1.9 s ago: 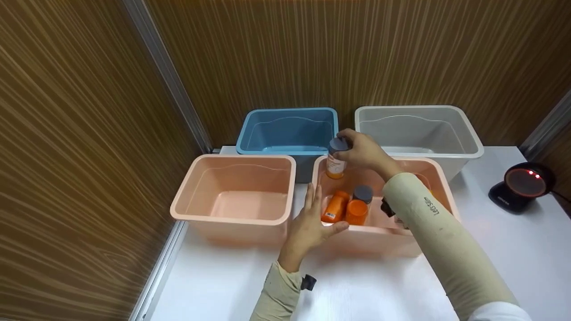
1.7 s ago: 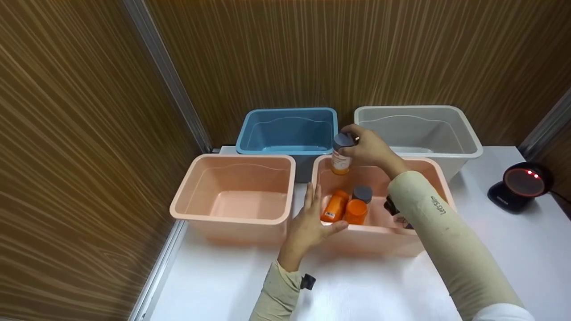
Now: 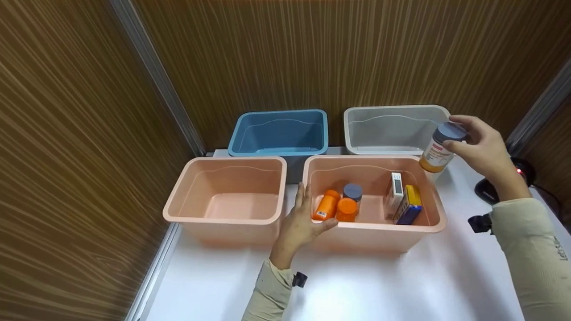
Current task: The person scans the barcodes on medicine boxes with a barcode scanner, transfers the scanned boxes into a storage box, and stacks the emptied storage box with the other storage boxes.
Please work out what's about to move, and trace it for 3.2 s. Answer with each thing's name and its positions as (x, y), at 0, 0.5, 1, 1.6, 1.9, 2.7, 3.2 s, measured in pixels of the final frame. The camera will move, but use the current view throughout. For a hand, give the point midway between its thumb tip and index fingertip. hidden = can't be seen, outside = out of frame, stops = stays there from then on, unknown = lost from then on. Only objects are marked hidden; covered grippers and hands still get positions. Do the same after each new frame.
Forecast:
gray-capped medicine bottle with white and orange label: (442, 147) (477, 167) (492, 184) (491, 195) (489, 196) (483, 184) (444, 157)
right hand: (450, 128) (485, 148) (502, 165) (498, 179) (497, 179) (487, 165) (449, 139)

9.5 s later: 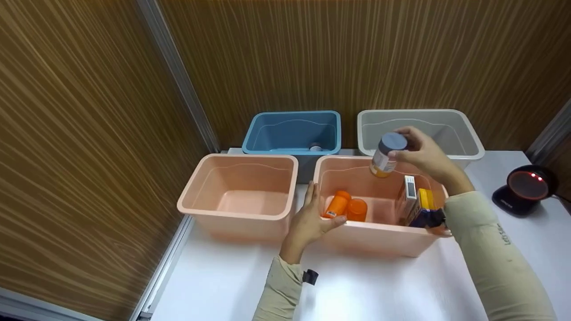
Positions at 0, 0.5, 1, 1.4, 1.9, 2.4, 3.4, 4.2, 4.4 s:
gray-capped medicine bottle with white and orange label: (387, 154) (419, 156) (450, 160) (477, 165) (501, 175) (517, 199) (521, 199) (477, 141) (458, 135)
right hand: (395, 143) (429, 143) (461, 146) (487, 151) (513, 160) (529, 184) (540, 184) (488, 125) (471, 119)

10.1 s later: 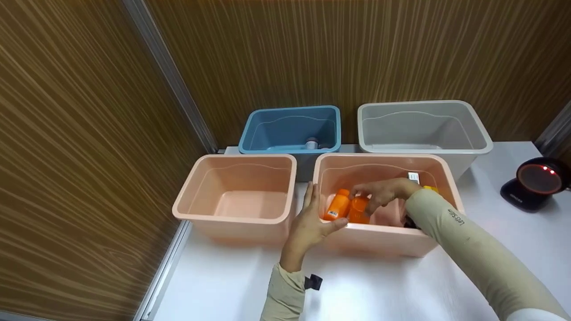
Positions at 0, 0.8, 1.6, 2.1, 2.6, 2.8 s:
orange medicine bottle: (360, 210) (365, 192) (425, 120) (434, 131) (458, 137) (472, 140)
right hand: (362, 206) (370, 181) (439, 122) (453, 120) (474, 120) (486, 122)

